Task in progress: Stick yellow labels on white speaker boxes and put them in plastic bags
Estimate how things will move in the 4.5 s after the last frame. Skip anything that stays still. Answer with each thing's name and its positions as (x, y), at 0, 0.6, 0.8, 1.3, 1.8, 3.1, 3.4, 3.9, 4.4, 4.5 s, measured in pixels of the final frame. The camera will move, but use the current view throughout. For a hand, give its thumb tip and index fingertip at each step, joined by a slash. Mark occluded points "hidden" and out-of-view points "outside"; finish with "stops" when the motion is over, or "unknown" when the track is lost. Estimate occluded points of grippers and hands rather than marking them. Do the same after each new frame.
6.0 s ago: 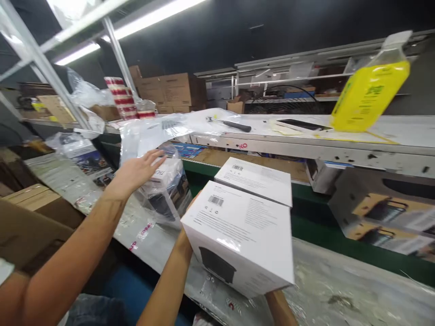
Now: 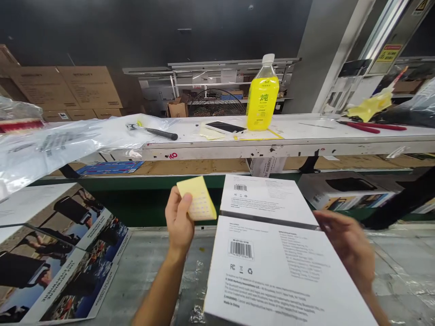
yellow label sheet: (198, 199) (254, 173) (252, 174) (252, 170) (247, 168) (196, 196) (201, 189) (224, 178) (234, 176) (233, 178)
left hand: (193, 192)/(193, 196) (259, 169)/(252, 170) (263, 168)/(264, 167) (262, 164)/(257, 170) (259, 171)/(251, 148) (198, 189)/(192, 190) (199, 182)/(198, 180) (221, 177)/(220, 165) (234, 183)/(239, 160) (232, 183)/(240, 159)
right hand: (348, 216)/(335, 211) (268, 175)/(270, 166) (270, 171)/(270, 170) (273, 172)/(270, 171) (269, 170)/(267, 170) (231, 200)/(233, 209) (240, 205)/(233, 203) (262, 176)/(258, 182) (241, 172)/(238, 177) (240, 173)/(237, 178)

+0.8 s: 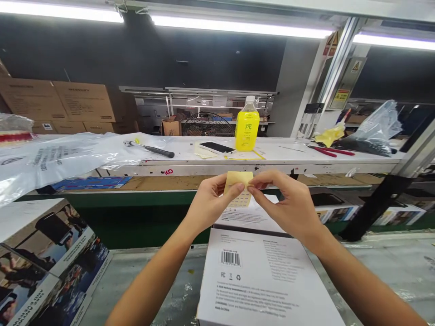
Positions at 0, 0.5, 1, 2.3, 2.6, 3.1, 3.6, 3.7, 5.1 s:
yellow label sheet: (239, 189) (239, 186) (235, 184) (191, 209) (196, 202) (216, 192) (225, 191) (224, 192) (219, 192)
left hand: (247, 184)/(249, 183) (247, 181)/(244, 186) (244, 187)/(238, 168) (193, 203)/(188, 204) (195, 196)/(194, 194) (214, 191)/(213, 181) (225, 197)/(229, 178) (223, 197)/(229, 177) (214, 194)/(220, 169)
right hand: (253, 186)/(252, 186) (255, 187)/(253, 187) (252, 186)/(250, 186) (222, 213)/(224, 222) (230, 218)/(223, 216) (247, 191)/(244, 196) (230, 188)/(228, 192) (229, 188)/(227, 192) (219, 186)/(220, 187)

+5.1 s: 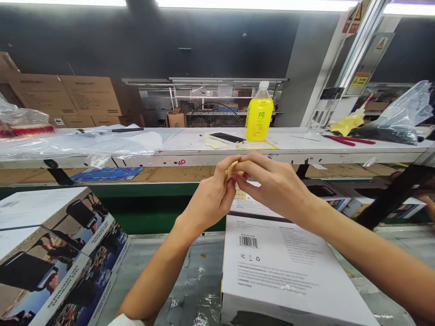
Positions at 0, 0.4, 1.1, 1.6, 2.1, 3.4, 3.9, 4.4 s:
white speaker box: (287, 275) (287, 275) (287, 275) (287, 275) (287, 275) hidden (127, 285) (34, 307)
white speaker box: (258, 207) (258, 207) (258, 207) (258, 207) (258, 207) hidden (142, 205) (112, 210)
yellow label sheet: (237, 179) (235, 175) (209, 219) (209, 227) (208, 227) hidden (28, 219) hidden
left hand: (231, 182)/(238, 157) (229, 181)/(236, 157) (206, 250)/(208, 218) (219, 268)/(211, 225) (214, 274)/(208, 227) unknown
right hand: (237, 173)/(238, 175) (238, 175)/(237, 178) (243, 270)/(247, 282) (236, 271)/(245, 284) (237, 271)/(243, 257) unknown

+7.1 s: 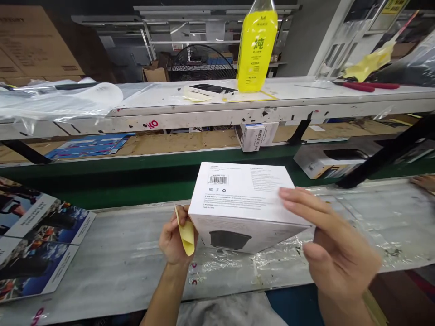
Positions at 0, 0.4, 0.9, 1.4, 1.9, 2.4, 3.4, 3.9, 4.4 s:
white speaker box: (246, 206) (245, 219) stops
yellow label sheet: (186, 232) (173, 195) (243, 156) (245, 146) (244, 140) (234, 139) (231, 138) (178, 171) (170, 221)
left hand: (180, 220)/(181, 229) (165, 186)/(166, 185) (244, 153)/(242, 156) (243, 135)/(246, 144) (246, 139)/(247, 151) (232, 131)/(234, 150) (228, 133)/(224, 157) (163, 153)/(185, 166) (160, 203)/(162, 198)
right hand: (298, 239)/(287, 204) (264, 237)/(267, 215) (255, 151)/(254, 152) (257, 147)/(256, 144) (253, 143)/(254, 144) (243, 143)/(241, 141) (243, 149)/(231, 145) (237, 181)/(239, 187) (203, 216)/(207, 223)

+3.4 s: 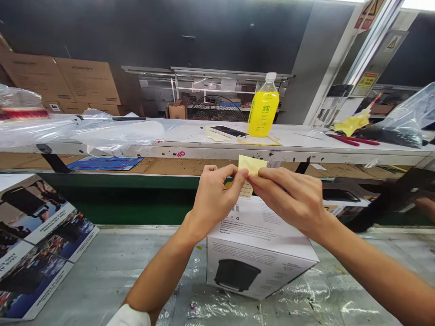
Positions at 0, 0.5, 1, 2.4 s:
yellow label sheet: (249, 174) (205, 194) (189, 239) (72, 159)
left hand: (248, 170)/(242, 187) (197, 179)/(209, 191) (183, 221)/(183, 216) (49, 123)/(60, 125)
right hand: (257, 183)/(250, 180) (252, 208)/(253, 213) (223, 236)/(226, 243) (111, 138)/(119, 136)

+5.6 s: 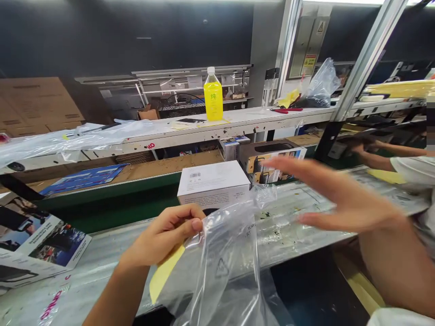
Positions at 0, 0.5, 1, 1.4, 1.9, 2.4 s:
yellow label sheet: (165, 270) (179, 272) (157, 268) (141, 265) (125, 285) (155, 265)
clear plastic bag: (228, 267) (229, 269) (232, 254) (230, 259) (209, 268) (246, 248)
left hand: (204, 219)/(201, 234) (203, 230)/(197, 246) unknown

